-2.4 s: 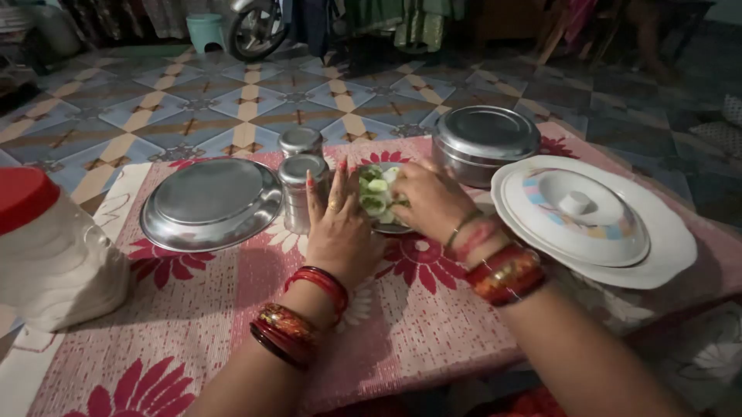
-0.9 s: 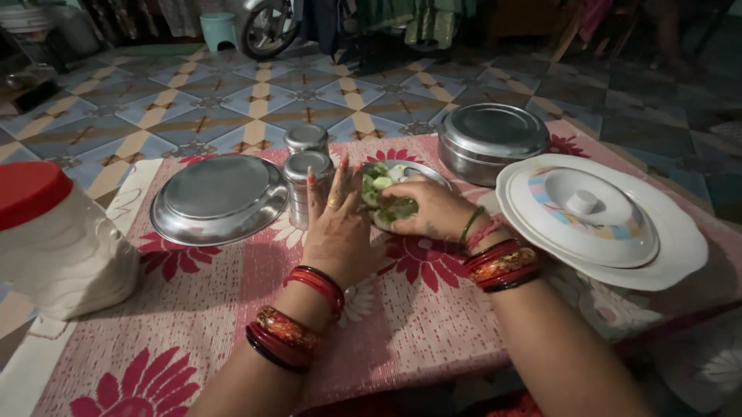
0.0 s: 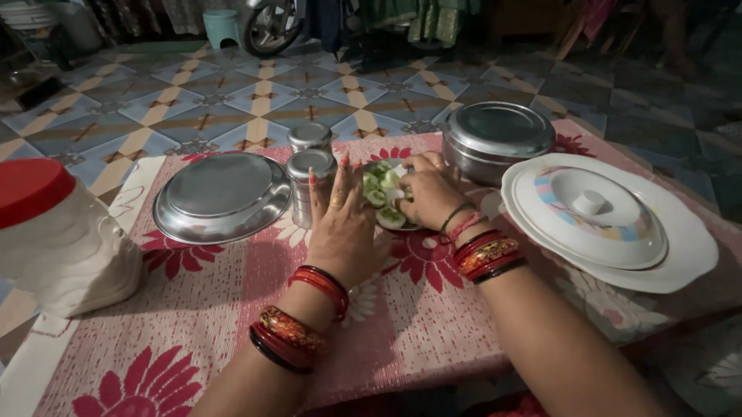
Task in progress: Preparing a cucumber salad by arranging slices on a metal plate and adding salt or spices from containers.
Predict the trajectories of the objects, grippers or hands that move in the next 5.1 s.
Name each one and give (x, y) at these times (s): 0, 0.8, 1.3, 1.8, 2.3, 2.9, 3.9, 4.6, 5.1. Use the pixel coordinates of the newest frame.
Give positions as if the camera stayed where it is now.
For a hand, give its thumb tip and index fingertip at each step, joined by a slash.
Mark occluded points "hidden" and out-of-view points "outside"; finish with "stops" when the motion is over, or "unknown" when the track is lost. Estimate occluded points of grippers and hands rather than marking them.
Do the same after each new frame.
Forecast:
long green chili: hidden hidden (422, 194) (419, 183) (401, 201) (409, 204) stops
left hand: (389, 238)/(366, 196) (387, 237)/(369, 197) (388, 238)/(375, 194) (386, 236)/(366, 202) (390, 231)/(365, 198) (411, 245)/(397, 210) (391, 227)/(396, 220) (385, 224)/(386, 222) (399, 221)/(398, 221)
right hand: (400, 209)/(398, 191) (403, 212)/(408, 202) (438, 191)/(443, 191) (433, 187)/(435, 186) (424, 206)/(419, 199) (438, 183)/(432, 176) (452, 190)/(441, 186) (449, 182)/(444, 174) (450, 179)/(451, 176)

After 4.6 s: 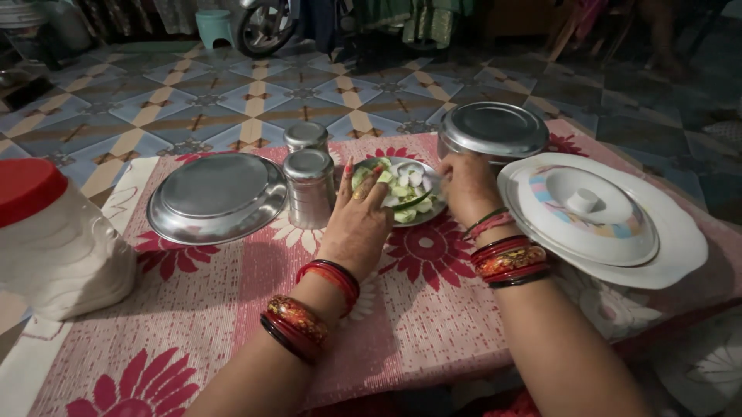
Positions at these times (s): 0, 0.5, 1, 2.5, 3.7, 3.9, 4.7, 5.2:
steel spoon: (434, 186) (433, 179) (432, 189) (426, 213) stops
left hand: (382, 225)/(383, 222) (396, 221)/(395, 221) (381, 225)/(384, 218) (368, 223)/(373, 216) (370, 219)/(370, 208) (368, 215)/(369, 206) (382, 223)/(382, 220) (376, 213)/(378, 206)
right hand: (446, 182)/(441, 174) (446, 178)/(448, 176) (440, 193)/(441, 189) (409, 176)/(414, 177) (413, 196)/(396, 187) (417, 193)/(392, 190) (422, 220)/(414, 204) (432, 212)/(429, 207)

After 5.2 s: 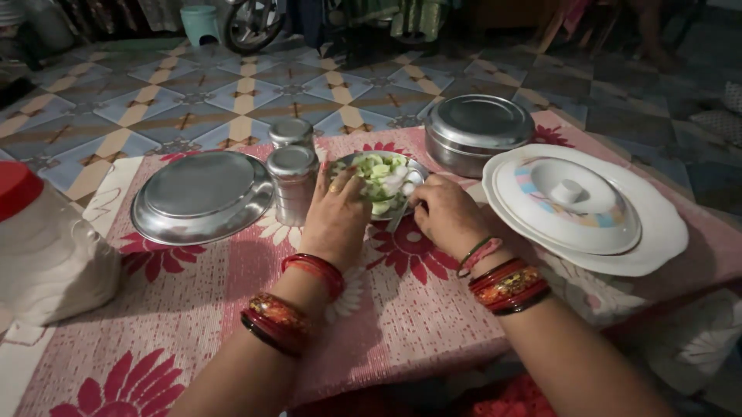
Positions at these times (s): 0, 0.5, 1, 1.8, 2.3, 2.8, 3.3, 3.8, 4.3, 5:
large upside-down steel plate: (203, 197) (203, 197) (203, 197) (203, 197) (203, 197) (204, 204) (203, 211) (209, 214) (211, 209) (211, 206)
left hand: (361, 211)/(362, 204) (352, 233)/(363, 224) (358, 219)/(360, 216) (309, 186)/(266, 150) (299, 165)/(246, 148) (252, 221)/(212, 195) (258, 230)/(216, 201) (247, 251)/(221, 217) (236, 219)/(166, 200) (261, 233)/(201, 194)
right hand: (416, 209)/(413, 204) (414, 206)/(417, 202) (415, 205)/(419, 200) (420, 202)/(420, 196) (418, 203)/(417, 190) (394, 199)/(390, 185) (330, 231)/(321, 203) (271, 250)/(252, 222) (266, 263)/(250, 239) (270, 243)/(270, 241)

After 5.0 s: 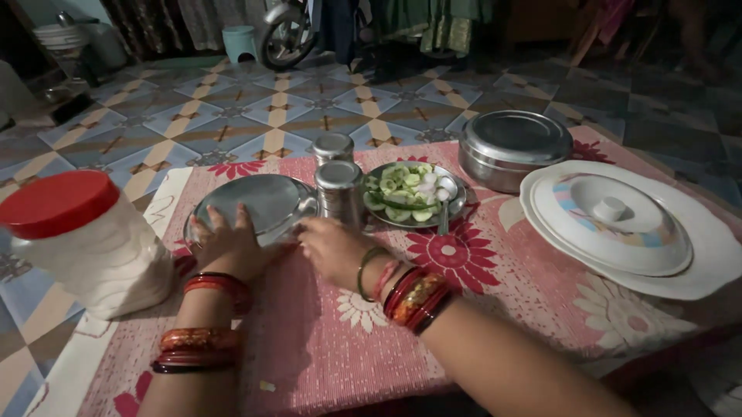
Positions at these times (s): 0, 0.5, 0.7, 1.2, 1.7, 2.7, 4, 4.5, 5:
small steel plate of cucumber salad: (414, 193) (414, 193) (414, 193) (414, 193) (414, 193) (396, 199) (407, 179) stops
left hand: (296, 241)/(241, 201) (298, 246)/(245, 202) (300, 241)/(246, 201) (295, 231)/(266, 196) (304, 233)/(270, 189) (345, 203)/(304, 177) (346, 201)/(299, 162) (347, 195)/(296, 149) (351, 193)/(315, 145)
right hand: (306, 250)/(306, 249) (332, 217)/(349, 153) (330, 211)/(341, 161) (323, 207)/(334, 159) (321, 163)/(332, 138) (348, 177)/(348, 154) (399, 214)/(381, 171) (350, 227)/(355, 161) (359, 224)/(366, 160)

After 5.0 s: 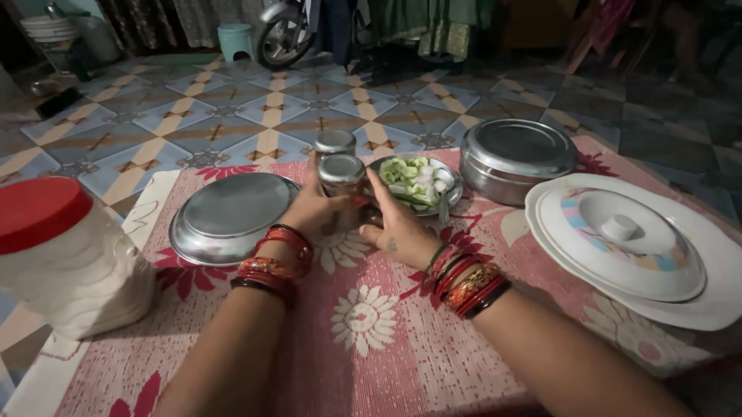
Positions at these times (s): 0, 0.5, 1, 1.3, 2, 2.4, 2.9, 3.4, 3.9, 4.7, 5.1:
large upside-down steel plate: (236, 217) (236, 217) (242, 219) (252, 226) (255, 227) (255, 228) (254, 226) stops
left hand: (351, 199)/(315, 149) (353, 204)/(305, 171) (320, 243)/(263, 205) (331, 256)/(277, 212) (301, 259)/(285, 215) (288, 252)/(284, 225) (281, 252)/(286, 220) (277, 247)/(267, 205) (265, 233)/(202, 212) (261, 228)/(193, 210) (258, 231)/(195, 217)
right hand: (360, 232)/(368, 167) (365, 227)/(363, 162) (354, 224)/(348, 165) (335, 243)/(313, 199) (336, 278)/(327, 267) (342, 275)/(333, 267) (335, 272)/(316, 251) (314, 276)/(301, 245) (297, 273)/(284, 241) (293, 273)/(278, 251) (277, 264)/(285, 264)

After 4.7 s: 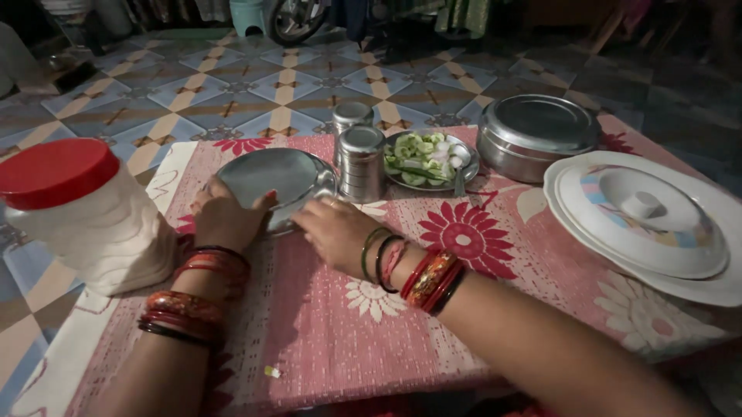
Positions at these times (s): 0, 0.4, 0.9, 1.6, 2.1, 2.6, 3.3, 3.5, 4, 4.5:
left hand: (275, 196)/(208, 176) (272, 199)/(210, 183) (266, 193)/(207, 179) (258, 185)/(210, 187) (227, 165)/(177, 184) (215, 168)/(182, 182) (223, 171)/(193, 174) (220, 171)/(196, 176) (219, 166)/(192, 174) (218, 164)/(196, 170)
right hand: (307, 239)/(293, 218) (291, 231)/(299, 232) (288, 228)/(293, 226) (297, 235)/(293, 228) (295, 225)/(301, 210) (295, 212)/(298, 206) (296, 213)/(298, 207) (295, 212)/(297, 206) (298, 202)/(297, 195) (317, 173)/(312, 174)

